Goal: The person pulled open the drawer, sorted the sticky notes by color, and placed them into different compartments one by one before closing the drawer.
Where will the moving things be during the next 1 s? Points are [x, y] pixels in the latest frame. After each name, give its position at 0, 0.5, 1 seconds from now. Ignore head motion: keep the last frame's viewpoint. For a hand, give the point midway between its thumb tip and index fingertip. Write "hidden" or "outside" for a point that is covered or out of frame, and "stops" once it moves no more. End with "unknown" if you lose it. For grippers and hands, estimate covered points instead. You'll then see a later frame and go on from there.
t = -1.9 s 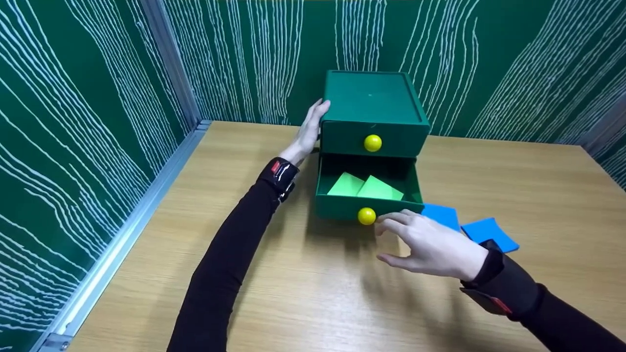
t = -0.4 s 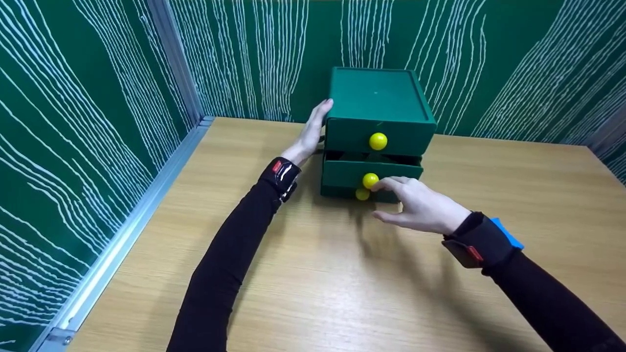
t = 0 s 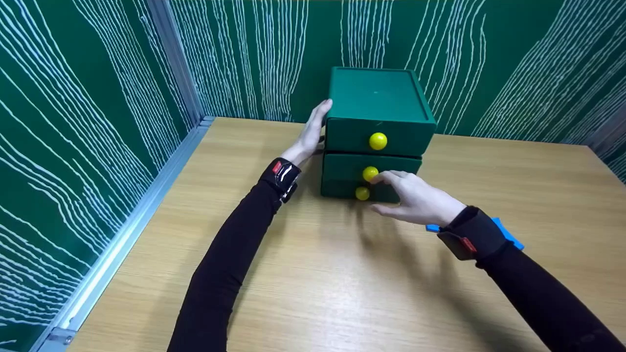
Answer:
right hand: [384, 195] [381, 200] [375, 206]

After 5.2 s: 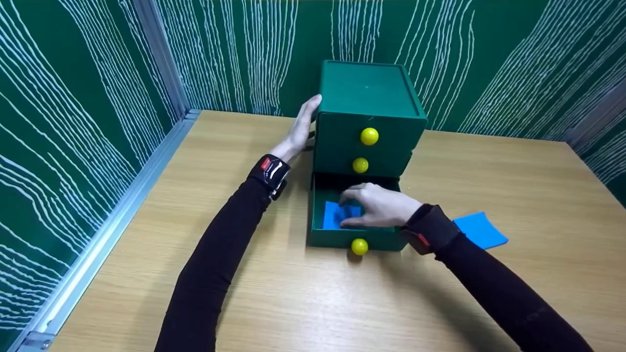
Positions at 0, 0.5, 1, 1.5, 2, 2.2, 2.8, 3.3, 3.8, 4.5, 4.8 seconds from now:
blue sticky note pad: [479, 231] [479, 231] [479, 231] [479, 231] [482, 232] [482, 231] [475, 227] [459, 209] [444, 197] [392, 190] [379, 193]
right hand: [352, 213] [374, 207] [417, 201] [479, 213] [488, 229] [488, 232] [481, 230] [468, 215] [455, 204] [404, 197] [391, 201]

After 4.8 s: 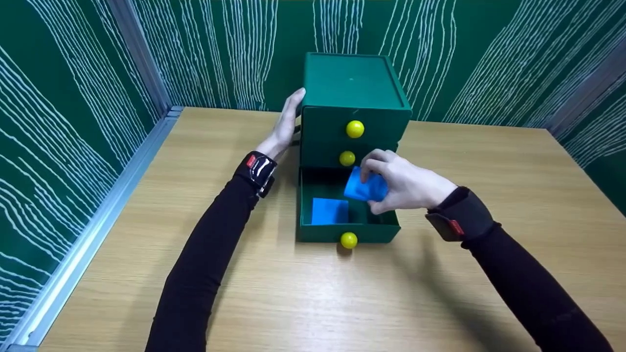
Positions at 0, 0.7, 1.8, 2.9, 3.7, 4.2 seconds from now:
blue sticky note pad: [367, 186] [356, 207] stops
right hand: [379, 193] [371, 203] [381, 243] [374, 265] [359, 246] [361, 233]

